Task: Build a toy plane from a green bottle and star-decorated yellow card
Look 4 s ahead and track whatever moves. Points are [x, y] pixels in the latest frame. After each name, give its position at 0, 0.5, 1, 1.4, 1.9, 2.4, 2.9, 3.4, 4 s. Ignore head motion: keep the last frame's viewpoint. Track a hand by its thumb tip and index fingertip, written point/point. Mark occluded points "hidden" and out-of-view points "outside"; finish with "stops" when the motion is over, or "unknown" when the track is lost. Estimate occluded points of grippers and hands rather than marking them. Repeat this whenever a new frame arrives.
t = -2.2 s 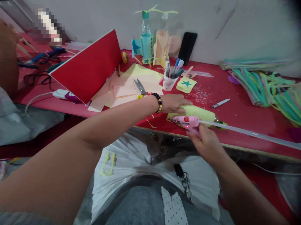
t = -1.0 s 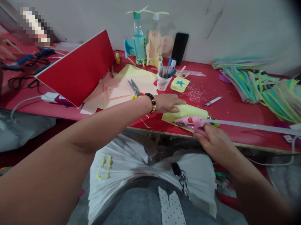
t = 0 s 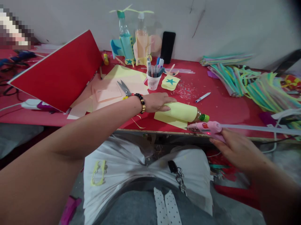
pink hot glue gun: [209, 128] [200, 126] [188, 120] [177, 117] [184, 118] [205, 125] [207, 126] [188, 119] [170, 116]
right hand: [213, 137]/[210, 136] [205, 134]/[202, 133] [193, 128]/[191, 128] [183, 124]/[181, 126] [190, 125]/[189, 126] [210, 133]/[209, 134] [212, 134]/[214, 137] [194, 127]/[191, 126] [176, 125]/[173, 121]

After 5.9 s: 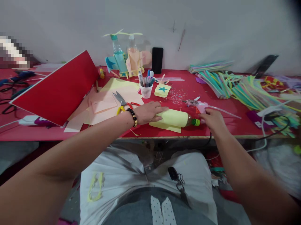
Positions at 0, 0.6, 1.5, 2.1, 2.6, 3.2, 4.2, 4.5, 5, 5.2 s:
pink hot glue gun: [199, 106] [194, 109] stops
green bottle wrapped in yellow card: [173, 117] [172, 119] [172, 120] [172, 123] [172, 125] [171, 127] [171, 125] stops
left hand: [161, 117]/[167, 109] [160, 120]/[167, 111] [160, 122]/[167, 112] [158, 127]/[166, 115] [157, 134]/[167, 120] [155, 140]/[166, 127] [155, 139]/[166, 125] [155, 139]/[166, 124] [157, 132]/[160, 109] [156, 133]/[159, 111]
right hand: [198, 114]/[204, 117] [194, 116]/[196, 115] [191, 124]/[189, 116] [190, 130]/[189, 120] [189, 134]/[190, 123] [188, 137]/[190, 126] [182, 137]/[185, 121] stops

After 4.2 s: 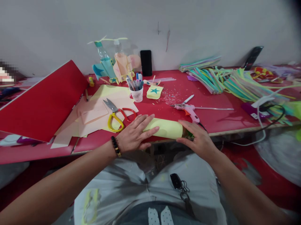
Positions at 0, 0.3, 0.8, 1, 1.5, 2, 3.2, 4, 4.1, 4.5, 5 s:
green bottle wrapped in yellow card: [165, 128] [165, 128] [163, 128] [163, 128] [163, 128] [163, 128] [163, 126] stops
left hand: [150, 144]/[159, 128] [150, 145]/[158, 127] [151, 137]/[151, 112] [151, 138]/[151, 114] [148, 136]/[148, 115] [148, 135]/[149, 116] [149, 134]/[149, 113] [148, 135]/[146, 109] [148, 133]/[145, 109] [146, 129]/[143, 109] [149, 132]/[145, 110]
right hand: [178, 139]/[179, 122] [178, 139]/[179, 122] [178, 139]/[179, 122] [178, 138]/[178, 122] [178, 139]/[178, 122] [178, 139]/[178, 122] [179, 133]/[179, 118] [179, 122]/[179, 116] [180, 119]/[179, 116] [176, 126]/[177, 114] [168, 132]/[173, 117]

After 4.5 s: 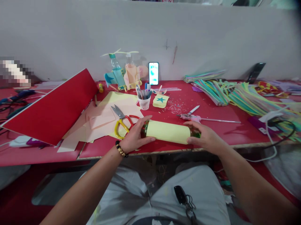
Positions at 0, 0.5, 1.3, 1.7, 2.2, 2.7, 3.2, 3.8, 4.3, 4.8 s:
green bottle wrapped in yellow card: [170, 132] [169, 134] [170, 139] [171, 141] [169, 142] [168, 137] [158, 131] [159, 132] stops
left hand: [154, 138]/[152, 118] [157, 141]/[153, 118] [156, 146]/[153, 125] [161, 153]/[156, 128] [155, 153]/[151, 129] [152, 149]/[148, 129] [146, 146]/[142, 134] [154, 146]/[143, 132] [157, 144]/[147, 131] [158, 144]/[149, 131]
right hand: [184, 137]/[184, 124] [176, 142]/[180, 127] [182, 146]/[182, 128] [171, 155]/[173, 127] [184, 155]/[179, 129] [189, 144]/[184, 122] [181, 132]/[184, 115] [173, 136]/[177, 122] [169, 134]/[174, 119] [167, 132]/[166, 120]

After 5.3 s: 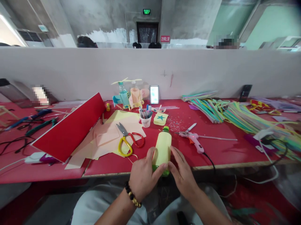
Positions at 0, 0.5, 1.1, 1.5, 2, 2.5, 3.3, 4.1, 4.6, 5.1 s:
pink hot glue gun: [193, 137] [193, 137] [193, 137] [194, 141] [195, 145] [192, 146] [192, 145] [191, 145] [190, 147] [192, 151]
left hand: [164, 163]/[155, 150] [163, 174]/[166, 156] [163, 175]/[166, 157] [163, 174]/[167, 159] [163, 174]/[164, 162] stops
right hand: [169, 163]/[170, 148] [188, 151]/[187, 142] [194, 145]/[196, 145] [192, 153]/[192, 150] [191, 156]/[189, 153] [190, 156]/[190, 152] [191, 156]/[192, 156] [189, 154]/[189, 150] [190, 158]/[187, 149] [192, 162]/[188, 151]

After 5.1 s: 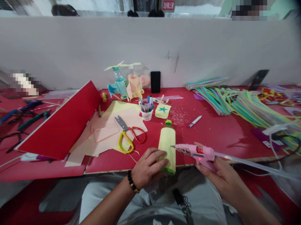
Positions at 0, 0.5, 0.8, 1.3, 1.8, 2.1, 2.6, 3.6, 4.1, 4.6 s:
pink hot glue gun: [199, 153] [200, 151] [198, 147] [197, 140] [195, 137] [196, 139] [197, 145] [196, 149] [196, 144] [193, 135]
right hand: [199, 164]/[194, 150] [199, 164]/[197, 155] [197, 158]/[195, 145] [196, 149]/[193, 140] [193, 146]/[191, 139] [195, 148]/[191, 136] [198, 154]/[193, 138] [198, 159]/[193, 142] [197, 154]/[191, 139] [193, 143]/[190, 131]

